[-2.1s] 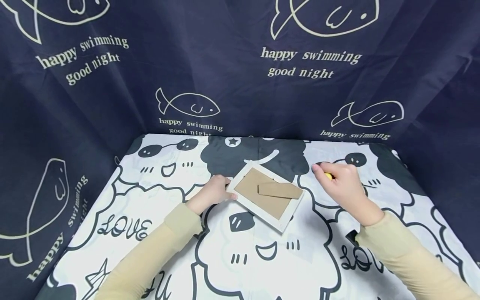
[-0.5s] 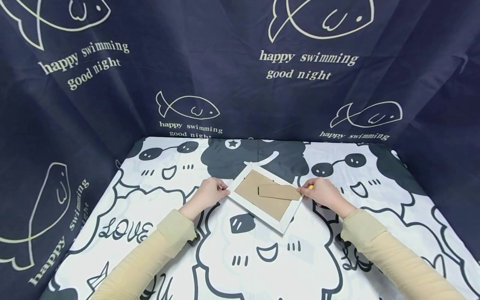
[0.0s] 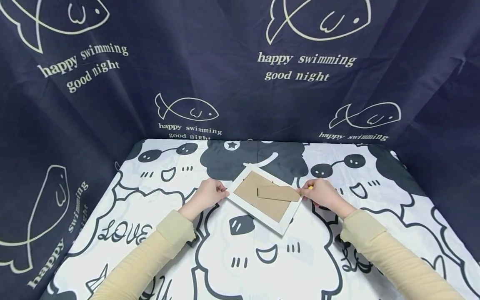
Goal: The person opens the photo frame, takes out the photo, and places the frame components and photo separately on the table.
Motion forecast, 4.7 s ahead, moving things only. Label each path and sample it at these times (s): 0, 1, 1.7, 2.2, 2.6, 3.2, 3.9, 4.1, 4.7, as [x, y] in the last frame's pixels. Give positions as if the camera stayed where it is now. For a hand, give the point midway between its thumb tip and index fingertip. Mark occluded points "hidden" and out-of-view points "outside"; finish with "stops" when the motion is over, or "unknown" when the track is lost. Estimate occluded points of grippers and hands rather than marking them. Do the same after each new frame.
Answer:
black and yellow screwdriver: [327, 198] [326, 198] [325, 199] [323, 203] [321, 208] [317, 213] [313, 220] stops
left hand: [231, 194] [232, 195] [230, 193] [229, 190] [229, 187] [229, 182] [232, 177] stops
right hand: [306, 194] [306, 194] [306, 196] [304, 201] [303, 207] [299, 214] [296, 220] stops

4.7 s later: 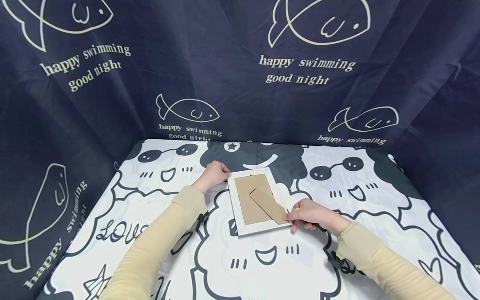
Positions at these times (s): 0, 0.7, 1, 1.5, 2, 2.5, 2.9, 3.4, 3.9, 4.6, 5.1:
black and yellow screwdriver: [313, 222] [316, 211] [313, 210] [309, 208] [308, 208] [308, 210] [308, 211] [309, 213] [309, 213] [332, 197] [345, 187]
left hand: [234, 175] [233, 192] [237, 202] [238, 205] [239, 204] [238, 203] [238, 200] [238, 193] stops
right hand: [294, 222] [294, 208] [290, 202] [287, 201] [287, 200] [286, 201] [287, 203] [287, 206] [287, 208] [305, 182] [329, 159]

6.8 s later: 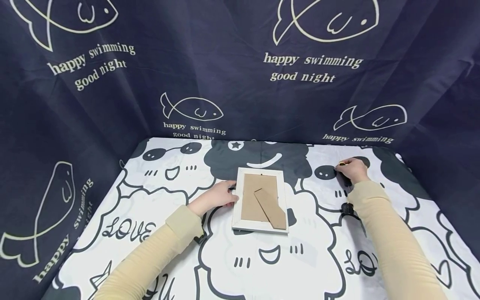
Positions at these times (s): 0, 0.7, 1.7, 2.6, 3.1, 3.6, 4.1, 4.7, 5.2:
left hand: [241, 190] [241, 190] [263, 200] [282, 224] [281, 225] [280, 224] [280, 220] [280, 216] [290, 201]
right hand: [345, 167] [343, 167] [328, 162] [290, 169] [288, 170] [287, 170] [286, 167] stops

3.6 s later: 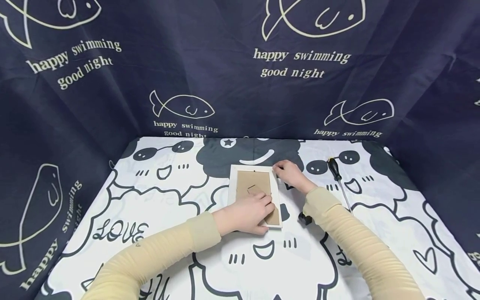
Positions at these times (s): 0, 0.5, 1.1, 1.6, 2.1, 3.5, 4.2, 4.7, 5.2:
photo frame: [253, 196] [253, 194] [253, 193] [253, 192] [252, 191] [245, 188] [242, 188] [237, 186] [231, 184]
left hand: [273, 220] [273, 216] [273, 212] [282, 197] [284, 188] [264, 176] [259, 176] [253, 176] [241, 172]
right hand: [279, 167] [278, 163] [278, 162] [278, 160] [277, 158] [265, 158] [253, 165] [247, 166] [245, 168]

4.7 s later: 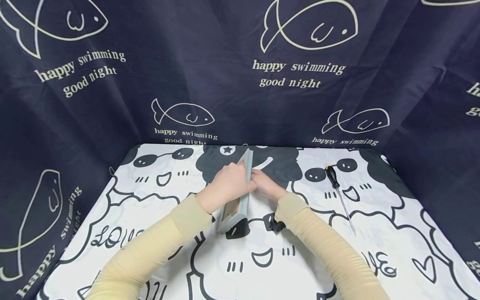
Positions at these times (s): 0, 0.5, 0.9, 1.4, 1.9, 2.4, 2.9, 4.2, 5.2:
photo frame: [235, 192] [230, 190] [227, 190] [228, 190] [230, 187] [237, 182] [244, 177] [254, 182] [256, 195]
left hand: [251, 181] [239, 178] [236, 178] [237, 177] [238, 170] [241, 163] [245, 158] [243, 164] [244, 187]
right hand: [246, 172] [244, 174] [243, 175] [243, 174] [245, 174] [253, 170] [264, 168] [279, 169] [282, 182]

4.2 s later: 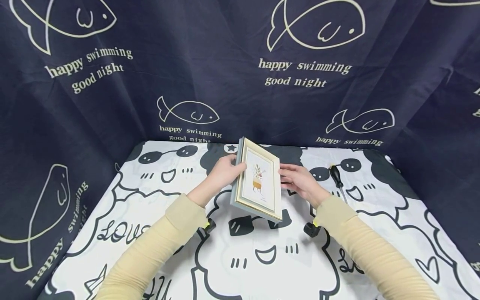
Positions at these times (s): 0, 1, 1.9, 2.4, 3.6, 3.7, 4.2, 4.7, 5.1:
photo frame: [258, 180] [260, 193] [259, 196] stops
left hand: [248, 162] [248, 185] [248, 191] [246, 194] [242, 196] stops
right hand: [283, 168] [285, 181] [284, 183] [283, 184] [282, 183] [283, 183] [285, 192] [285, 198] [285, 198]

